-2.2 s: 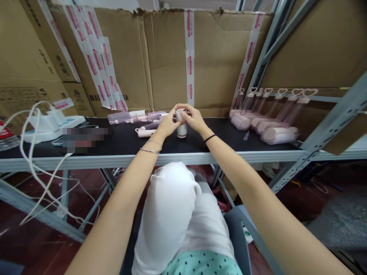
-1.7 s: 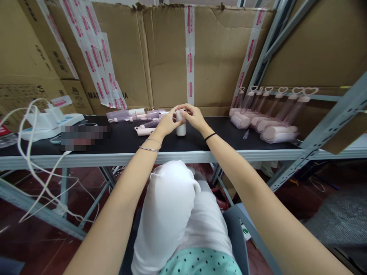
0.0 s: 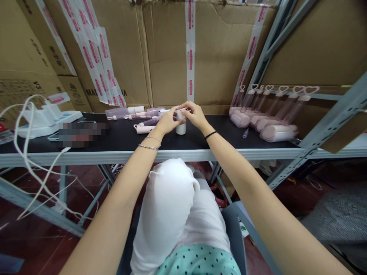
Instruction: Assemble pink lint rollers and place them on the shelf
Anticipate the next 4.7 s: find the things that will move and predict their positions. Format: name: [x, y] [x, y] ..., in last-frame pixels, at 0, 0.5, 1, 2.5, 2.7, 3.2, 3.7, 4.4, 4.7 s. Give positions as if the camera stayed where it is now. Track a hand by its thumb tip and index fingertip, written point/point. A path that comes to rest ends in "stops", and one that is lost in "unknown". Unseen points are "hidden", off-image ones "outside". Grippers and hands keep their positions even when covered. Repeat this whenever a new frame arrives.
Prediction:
white lint roll: [181, 123] [181, 122] [181, 123] [180, 123] [180, 123] [179, 120] [183, 113] [177, 123] [180, 120]
pink roller frame: [145, 129] [145, 129] [145, 129] [145, 129] [145, 129] [143, 129] [164, 119] [169, 127] [173, 124]
round pink end cap: [181, 112] [181, 108] [180, 111] [179, 110] [180, 111] [179, 108] [184, 101] hidden hidden
left hand: [186, 122]/[182, 109] [185, 122]/[181, 110] [185, 122]/[181, 111] [185, 121]/[180, 114] [179, 112]/[177, 113] [175, 133]/[169, 127] [156, 93]/[162, 97] [169, 99]/[171, 103] [177, 107]/[177, 103]
right hand: [179, 110]/[178, 110] [181, 106]/[182, 107] [181, 108]/[177, 109] [182, 107]/[175, 106] [182, 107]/[175, 109] [177, 122]/[174, 107] [179, 114]/[181, 98] [170, 119]/[173, 110] [173, 114]/[177, 102]

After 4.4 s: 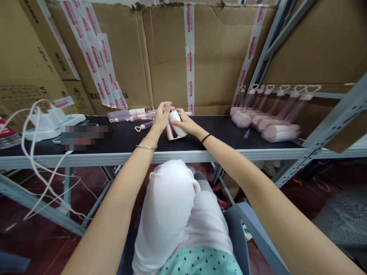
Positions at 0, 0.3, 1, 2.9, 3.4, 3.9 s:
white lint roll: [177, 125] [180, 122] [185, 113] [178, 107] [175, 109] [180, 111]
pink roller frame: [169, 128] [173, 125] [176, 111] [172, 106] [165, 107] [172, 109]
left hand: [169, 101]/[171, 105] [177, 108]/[177, 105] [185, 113]/[181, 112] [175, 108]/[178, 115] [169, 107]/[174, 115] unknown
right hand: [170, 120]/[173, 112] [173, 115]/[177, 103] [178, 107]/[183, 99] [177, 108]/[180, 100] unknown

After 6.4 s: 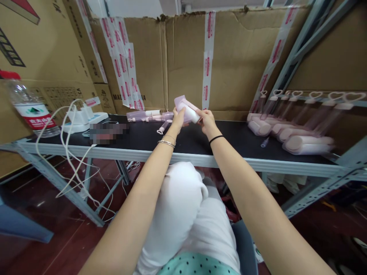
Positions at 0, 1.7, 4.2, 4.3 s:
white lint roll: [191, 115] [187, 112] [193, 133] [192, 133]
pink roller frame: [193, 107] [192, 110] [192, 125] [192, 125]
translucent pink roller cover: [181, 105] [185, 110] [193, 136] [192, 136]
pink handle with heart loop: [165, 127] [165, 127] hidden [204, 105]
right hand: [197, 109]/[201, 112] [188, 112]/[189, 111] unknown

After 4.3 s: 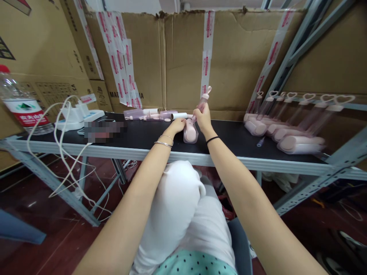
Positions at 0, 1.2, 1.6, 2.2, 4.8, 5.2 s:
white lint roll: [190, 132] [190, 132] [227, 131] [251, 130] hidden hidden
pink roller frame: [190, 125] [190, 126] [228, 126] [253, 124] hidden hidden
translucent pink roller cover: [190, 135] [190, 134] [226, 132] [250, 131] hidden hidden
pink handle with heart loop: [202, 104] [193, 104] [236, 107] [260, 109] hidden hidden
white lint roll: [179, 116] [179, 116] [179, 116] [179, 116] [141, 124] [135, 129]
left hand: [185, 120]/[188, 126] [182, 119]/[182, 124] [183, 120]/[182, 126] [184, 121]/[182, 125] [131, 131]/[135, 129] [128, 129]/[132, 127]
right hand: [193, 109]/[194, 106] [187, 114]/[192, 118] [226, 117]/[229, 118] [265, 127]/[263, 128] unknown

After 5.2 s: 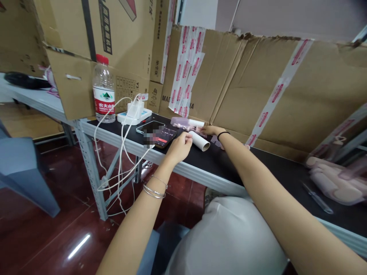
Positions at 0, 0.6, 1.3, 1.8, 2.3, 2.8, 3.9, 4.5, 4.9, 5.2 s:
white lint roll: [199, 141] [197, 141] [200, 142] [199, 141] [193, 141] [192, 141] [250, 133] [238, 137] [240, 136] [243, 138]
pink roller frame: hidden [205, 133] [273, 138] [269, 153] [271, 157] [271, 156] [288, 163] stops
round pink end cap: hidden [209, 143] [209, 143] [209, 143] [209, 143] [209, 143] hidden [229, 130] [233, 129] [239, 132]
left hand: [190, 139]/[192, 137] [202, 146]/[197, 137] [208, 143]/[204, 136] [207, 142]/[202, 135] [201, 134]/[195, 134] [201, 136]/[194, 134] [223, 149]/[216, 143] [240, 120]/[233, 131] [245, 116]/[237, 124] [244, 114]/[245, 121]

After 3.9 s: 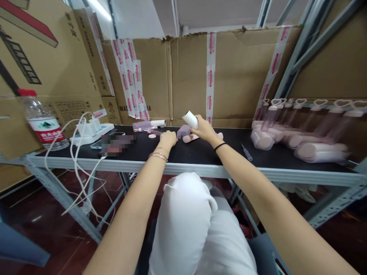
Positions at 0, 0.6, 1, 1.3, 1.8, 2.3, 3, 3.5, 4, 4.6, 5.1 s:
white lint roll: [192, 121] [184, 127] [184, 126] [185, 127] [190, 120] [195, 118] [195, 116] [192, 118] [179, 119] [180, 133] [177, 126]
pink roller frame: [190, 137] [190, 137] [190, 137] [190, 137] [190, 137] [190, 137] [190, 137] [190, 137] [190, 137] [198, 126] [192, 119]
round pink end cap: hidden [176, 124] [177, 122] [181, 123] [187, 117] [192, 114] [208, 113] [204, 115] hidden hidden hidden
round pink end cap: [152, 136] [152, 136] [152, 136] [152, 136] hidden hidden [184, 118] [180, 119] [173, 110] [183, 121] [176, 115]
left hand: [177, 141]/[172, 137] [175, 114]/[179, 123] [175, 110]/[180, 117] [171, 109]/[182, 113] [160, 139]/[155, 136] [158, 139]/[159, 131] [181, 117]/[183, 110] [176, 118]/[180, 115] [181, 108]/[170, 105] [186, 130]/[183, 121] [184, 122]/[177, 122]
right hand: [191, 130]/[192, 119] [187, 135]/[185, 127] [185, 136]/[185, 128] [184, 134]/[183, 120] [185, 125]/[186, 114] [190, 122]/[193, 111] [197, 110]/[204, 104] [195, 112]/[200, 110] [199, 123]/[195, 121] [198, 130]/[199, 128] [186, 119]/[186, 125]

